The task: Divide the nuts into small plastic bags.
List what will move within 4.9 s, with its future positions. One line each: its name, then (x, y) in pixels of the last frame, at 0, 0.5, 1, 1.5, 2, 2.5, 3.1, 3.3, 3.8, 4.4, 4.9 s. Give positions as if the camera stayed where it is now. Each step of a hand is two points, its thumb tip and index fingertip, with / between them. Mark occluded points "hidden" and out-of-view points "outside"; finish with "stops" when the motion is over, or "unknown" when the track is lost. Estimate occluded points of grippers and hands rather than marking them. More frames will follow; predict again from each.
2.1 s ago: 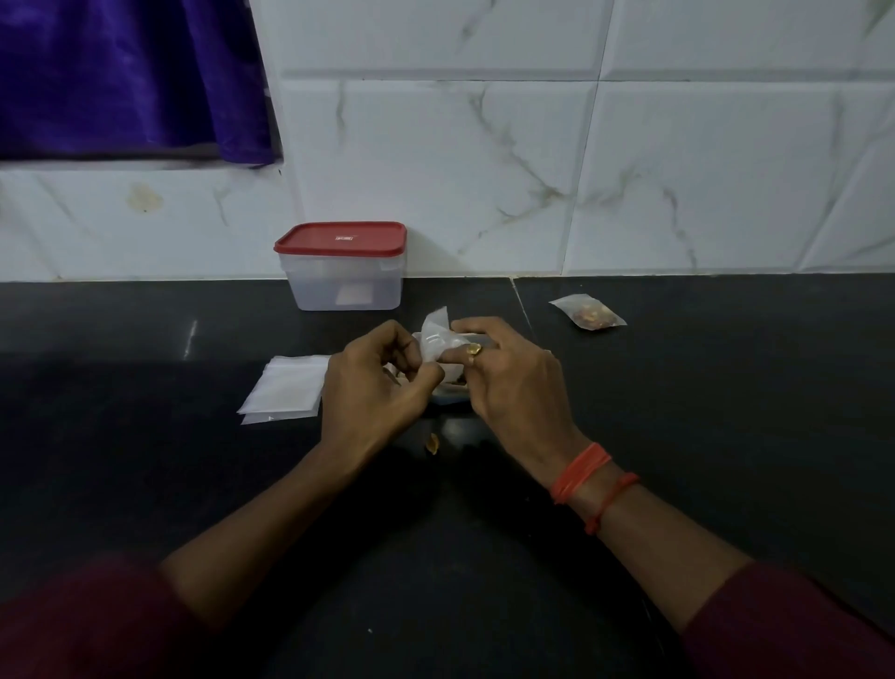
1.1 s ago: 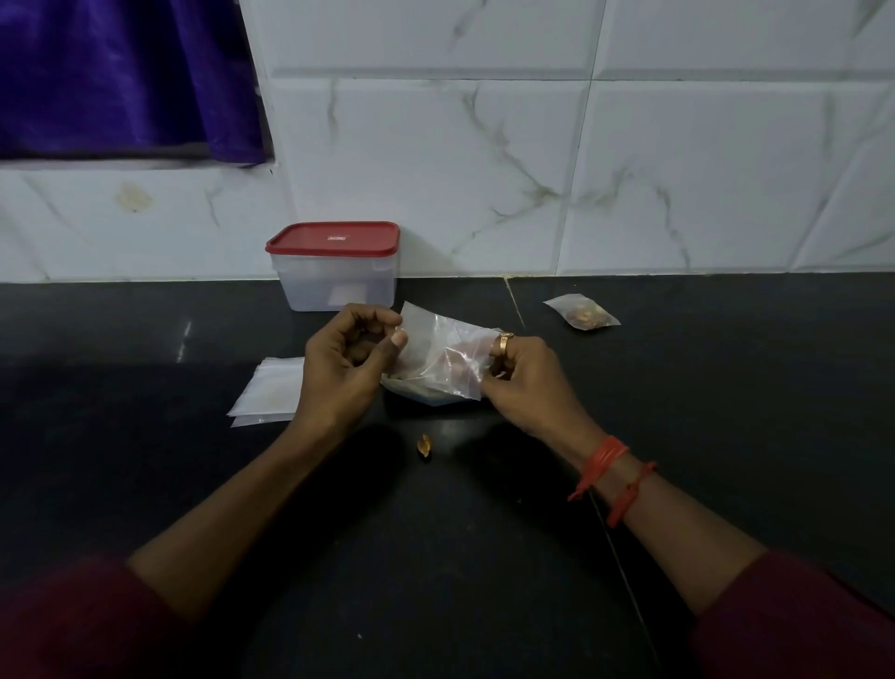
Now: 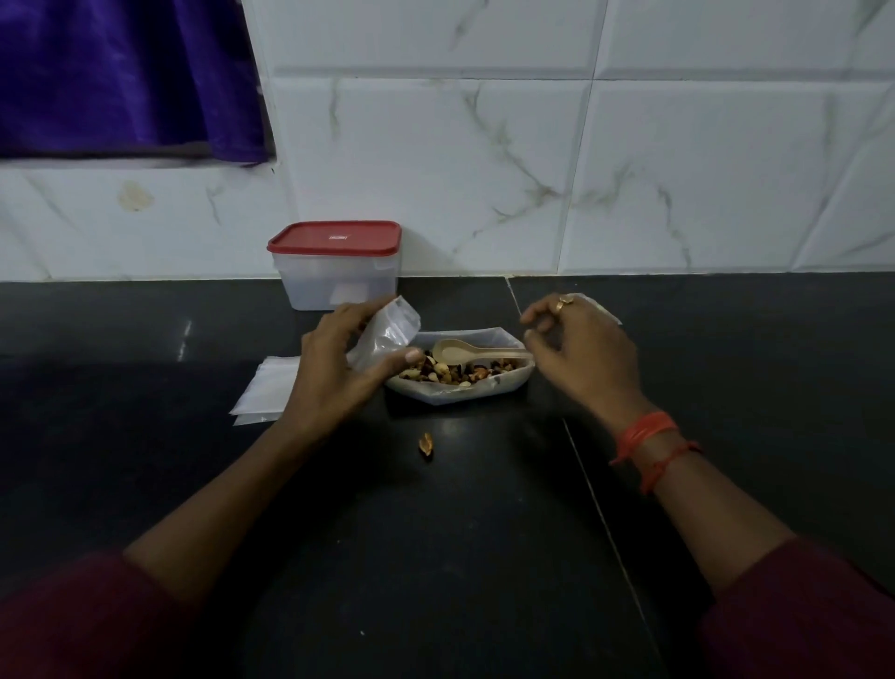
small clear zip bag: (383, 336) (378, 336) (389, 343) (395, 354) (392, 354) (392, 354) (390, 353) (389, 352) (392, 357) (388, 344) (388, 340)
small wooden spoon: (478, 353) (479, 338) (512, 341) (490, 347) (493, 351) (488, 354) (476, 360) (481, 358) (467, 332) (461, 302) (465, 346)
left hand: (414, 351)/(393, 298) (394, 331)/(389, 291) (398, 336)/(410, 315) (415, 354)/(404, 303) (418, 366)/(397, 310) (421, 370)/(405, 312) (408, 354)/(399, 314) (412, 356)/(399, 313) (424, 365)/(401, 318) (405, 348)/(394, 308) (406, 356)/(393, 303)
right hand: (528, 328)/(524, 323) (505, 334)/(506, 318) (531, 301)/(523, 320) (505, 320)/(490, 332) (522, 325)/(500, 339) (518, 333)/(495, 346) (502, 350)/(478, 355) (516, 346)/(489, 354) (515, 322)/(483, 325) (497, 305)/(475, 293) (478, 357)/(459, 343)

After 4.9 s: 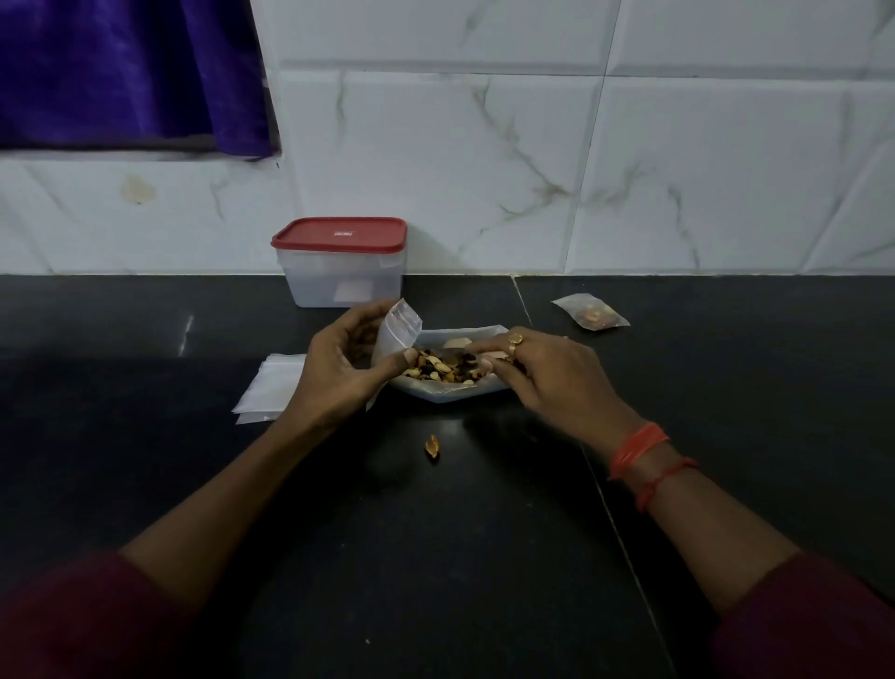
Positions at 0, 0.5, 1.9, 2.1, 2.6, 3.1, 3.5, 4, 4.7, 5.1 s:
small wooden spoon: (473, 346) (508, 343) (485, 356) (483, 357) (481, 358) (479, 330) (456, 330) (505, 319) (488, 362) (484, 356)
left hand: (412, 356)/(400, 302) (410, 347)/(403, 307) (416, 348)/(403, 308) (414, 347)/(401, 306) (413, 346)/(400, 308) (430, 361)/(404, 312) (428, 368)/(407, 312) (399, 338)/(390, 302) (414, 348)/(397, 305) (419, 356)/(402, 310)
right hand: (486, 357)/(466, 343) (515, 326)/(506, 329) (520, 350)/(497, 350) (520, 349)/(497, 350) (516, 352)/(491, 352) (522, 323)/(497, 324) (476, 331)/(456, 313) (534, 297)/(513, 307) (497, 336)/(488, 352) (494, 334)/(484, 346)

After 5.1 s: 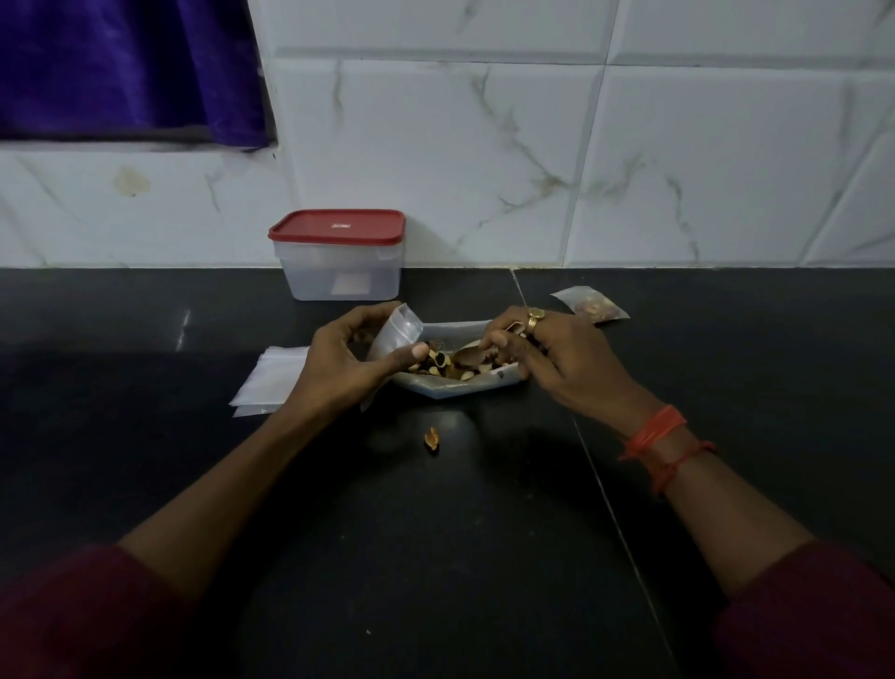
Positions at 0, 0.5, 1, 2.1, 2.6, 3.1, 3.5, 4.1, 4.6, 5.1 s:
small wooden spoon: (484, 349) (488, 344) (503, 340) (482, 355) (475, 347) (450, 330) (449, 317) (451, 323) (527, 322) (508, 341)
right hand: (494, 326)/(484, 338) (502, 317)/(489, 330) (511, 332)/(497, 323) (519, 347)/(498, 353) (513, 345)/(497, 349) (479, 329)/(459, 319) (475, 330)/(455, 302) (479, 325)/(458, 309) (541, 291)/(530, 305) (519, 302)/(517, 314)

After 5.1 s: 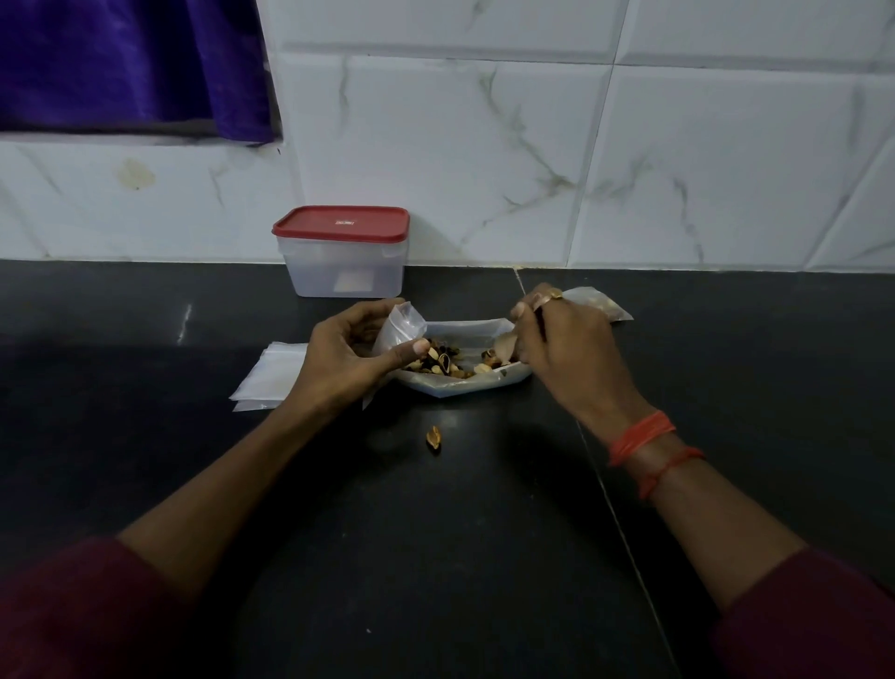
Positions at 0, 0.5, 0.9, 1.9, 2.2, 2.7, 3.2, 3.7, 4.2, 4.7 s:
small wooden spoon: (512, 340) (514, 348) (520, 356) (513, 345) (519, 333) (516, 338) (494, 355) (495, 340) (460, 335) (445, 322)
right hand: (524, 302)/(521, 314) (522, 297)/(526, 319) (531, 301)/(535, 324) (519, 321)/(517, 325) (526, 318)/(517, 319) (538, 322)/(523, 324) (525, 347)/(508, 348) (534, 335)/(514, 336) (479, 335)/(462, 323) (471, 343)/(456, 309)

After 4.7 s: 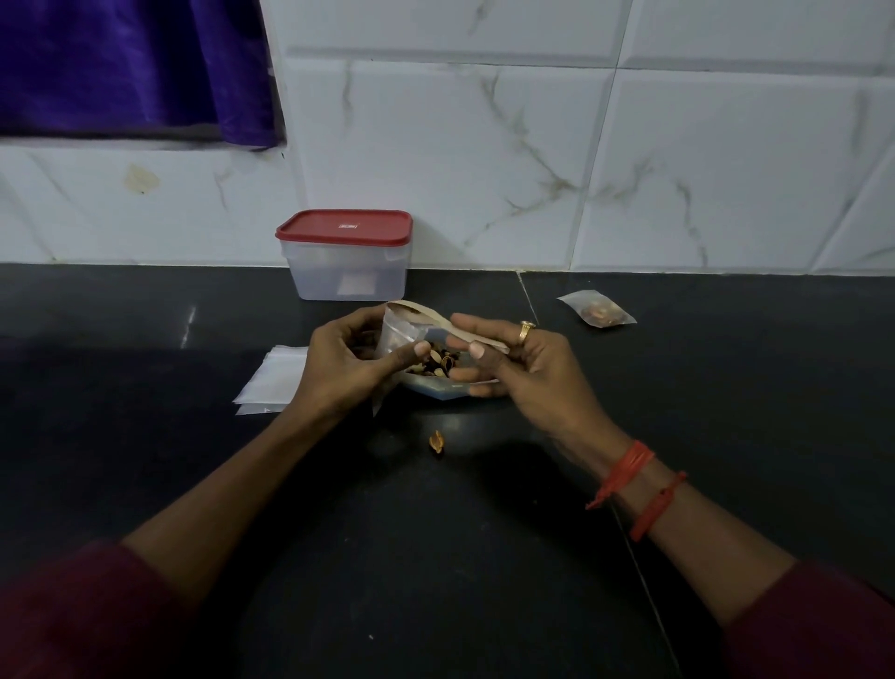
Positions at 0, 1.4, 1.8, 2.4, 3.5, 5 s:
small wooden spoon: (447, 326) (511, 345) (511, 353) (502, 359) (483, 355) (435, 339)
right hand: (473, 347)/(459, 313) (523, 318)/(519, 327) (522, 320)/(522, 342) (516, 333)/(508, 344) (514, 353)/(501, 353) (450, 348)/(444, 306)

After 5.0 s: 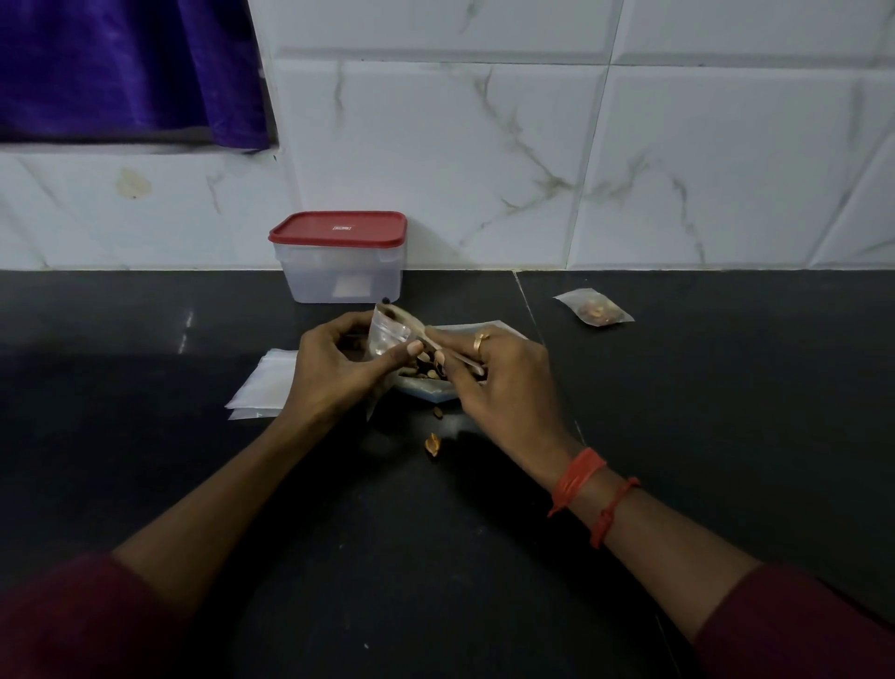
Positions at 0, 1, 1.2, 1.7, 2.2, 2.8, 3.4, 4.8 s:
small clear zip bag: (390, 342) (393, 345) (392, 345) (389, 343) (392, 345) (426, 361) (482, 382) (455, 390)
small wooden spoon: (429, 340) (452, 324) (454, 313) (458, 318) (498, 351) hidden hidden hidden
left hand: (416, 349)/(400, 320) (421, 360)/(404, 308) (417, 355)/(401, 311) (413, 352)/(397, 308) (422, 363)/(401, 305) (432, 373)/(402, 293) (435, 350)/(436, 332) (446, 350)/(447, 347)
right hand: (445, 349)/(438, 307) (484, 326)/(458, 310) (488, 322)/(469, 280) (495, 326)/(477, 285) (521, 345)/(513, 335) (462, 328)/(451, 324) (506, 339)/(492, 334) (461, 351)/(461, 348)

